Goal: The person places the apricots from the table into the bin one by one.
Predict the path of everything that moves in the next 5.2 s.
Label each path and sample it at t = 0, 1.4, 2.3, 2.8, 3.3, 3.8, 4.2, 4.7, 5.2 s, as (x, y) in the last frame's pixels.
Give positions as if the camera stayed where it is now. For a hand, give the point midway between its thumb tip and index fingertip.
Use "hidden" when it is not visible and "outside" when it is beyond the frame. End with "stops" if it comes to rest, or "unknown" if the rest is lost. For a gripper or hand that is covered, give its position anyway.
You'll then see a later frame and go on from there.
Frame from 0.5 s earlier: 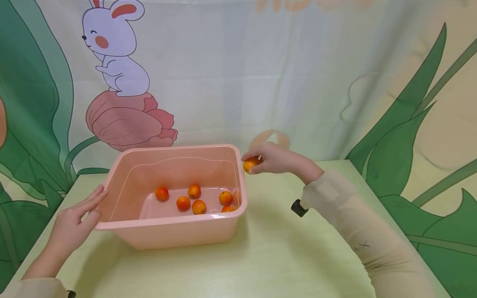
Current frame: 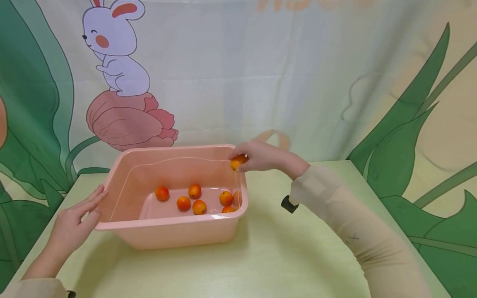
orange apricot: (238, 163) (198, 164) (189, 162) (189, 164) (193, 169) (195, 172) (195, 175) (193, 180) (203, 185)
right hand: (234, 165) (198, 168) (190, 166) (190, 166) (194, 169) (196, 174) (194, 175) (191, 179) (198, 180)

